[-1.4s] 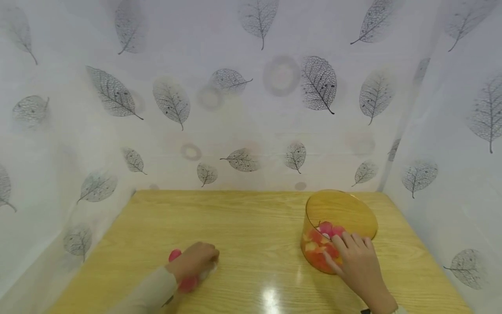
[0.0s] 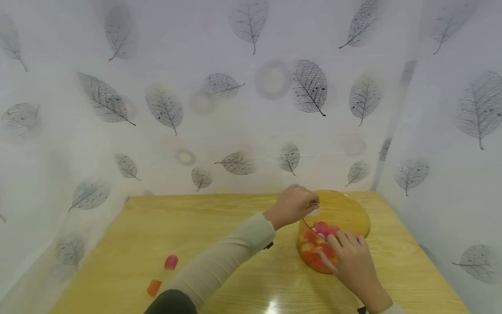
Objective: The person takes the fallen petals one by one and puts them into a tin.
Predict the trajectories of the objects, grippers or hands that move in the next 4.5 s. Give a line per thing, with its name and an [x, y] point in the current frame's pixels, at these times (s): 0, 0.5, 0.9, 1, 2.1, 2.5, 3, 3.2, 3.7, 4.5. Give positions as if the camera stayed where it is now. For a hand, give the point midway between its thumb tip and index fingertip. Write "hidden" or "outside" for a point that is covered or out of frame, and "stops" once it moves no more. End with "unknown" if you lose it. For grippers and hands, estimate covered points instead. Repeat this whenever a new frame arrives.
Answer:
pale cream petal: [315, 211] [337, 223] hidden hidden hidden hidden hidden hidden hidden hidden
dark pink petal: [184, 286] [184, 286] [184, 286] [184, 286] [184, 286] [185, 283] [186, 278] [184, 274] [186, 258] [256, 205]
large light pink petal: hidden [181, 291] [181, 291] [181, 291] [181, 291] [181, 291] [184, 283] [185, 281] [192, 274] [192, 274]
small magenta petal: hidden hidden hidden hidden hidden hidden [192, 275] [194, 270] [197, 262] [197, 262]
white four-petal blossom: [196, 276] [196, 276] [196, 276] [196, 276] [196, 276] [196, 276] [195, 269] [195, 264] [194, 259] [194, 259]
left hand: [319, 208] [340, 218] [344, 219] [345, 218] [211, 251] [190, 280] [188, 280] [189, 273] [189, 264] [261, 211]

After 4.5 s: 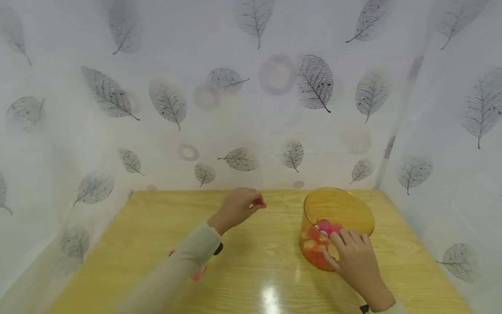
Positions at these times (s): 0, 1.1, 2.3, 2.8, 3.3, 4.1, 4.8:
large light pink petal: [198, 274] [198, 274] [198, 274] [196, 268] [195, 268] [210, 235] [317, 206]
left hand: [264, 208] [330, 205] [226, 237] [200, 266] [197, 268] [213, 237] [318, 209]

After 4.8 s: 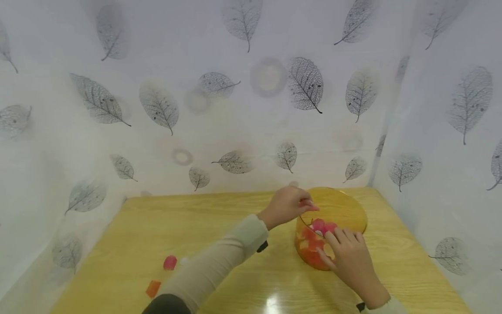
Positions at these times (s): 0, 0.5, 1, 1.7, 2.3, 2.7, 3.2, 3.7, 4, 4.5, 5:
large light pink petal: [310, 206] [331, 219] hidden hidden hidden hidden hidden hidden hidden hidden hidden
small magenta petal: [193, 266] [193, 266] [193, 266] [193, 266] [193, 266] [191, 267] [191, 262] [191, 260] [190, 257] [189, 251] [242, 206]
left hand: [312, 209] [334, 217] [335, 216] [305, 204] [208, 249] [196, 272] [196, 269] [194, 266] [193, 262] [192, 255] [246, 211]

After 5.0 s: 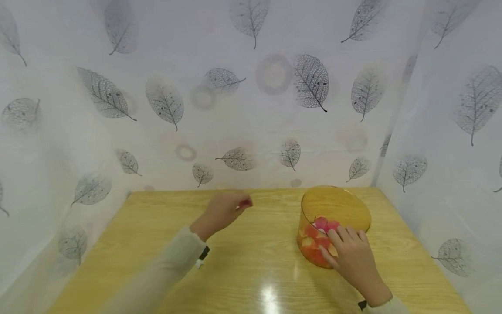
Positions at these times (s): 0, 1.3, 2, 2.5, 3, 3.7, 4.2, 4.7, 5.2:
white four-petal blossom: [192, 258] [192, 258] [192, 258] [192, 258] [194, 259] [198, 253] [200, 253] [202, 251] [236, 209]
left hand: [250, 208] [326, 207] [295, 210] [198, 239] [194, 262] [197, 257] [199, 255] [199, 254] [236, 212]

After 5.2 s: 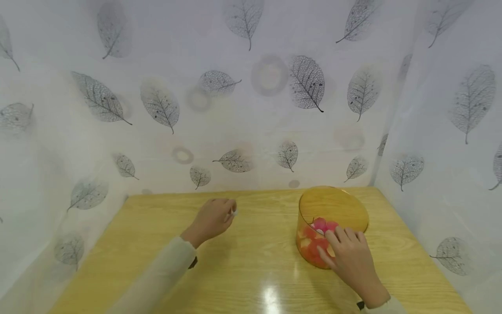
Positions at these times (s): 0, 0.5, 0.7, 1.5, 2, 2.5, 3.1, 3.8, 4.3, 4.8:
white four-petal blossom: [233, 212] [305, 192] [317, 195] [311, 209] [307, 218] stops
rounded rose-red petal: [170, 261] [170, 261] [170, 261] [170, 261] [170, 261] [170, 261] [171, 256] [188, 235] [270, 197] [312, 197]
left hand: [234, 215] [305, 194] [317, 196] [324, 201] [264, 200] [180, 236] [173, 261] [193, 238] [275, 201] [317, 200]

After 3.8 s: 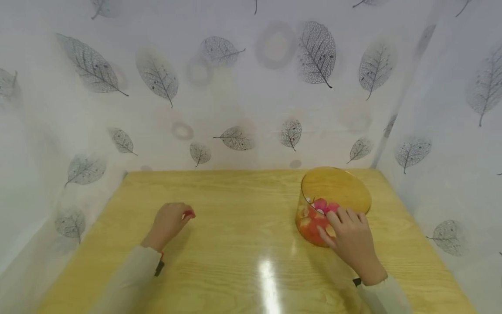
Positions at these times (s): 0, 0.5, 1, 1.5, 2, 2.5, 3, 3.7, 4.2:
rounded rose-red petal: [189, 215] [275, 179] [318, 180] hidden hidden hidden hidden hidden hidden
orange petal: [155, 260] [155, 260] [155, 260] [155, 260] [155, 260] [156, 257] [156, 254] [218, 207] [325, 176]
left hand: [194, 217] [279, 183] [321, 183] [313, 184] [240, 204] [169, 242] [159, 256] [223, 212] [327, 183]

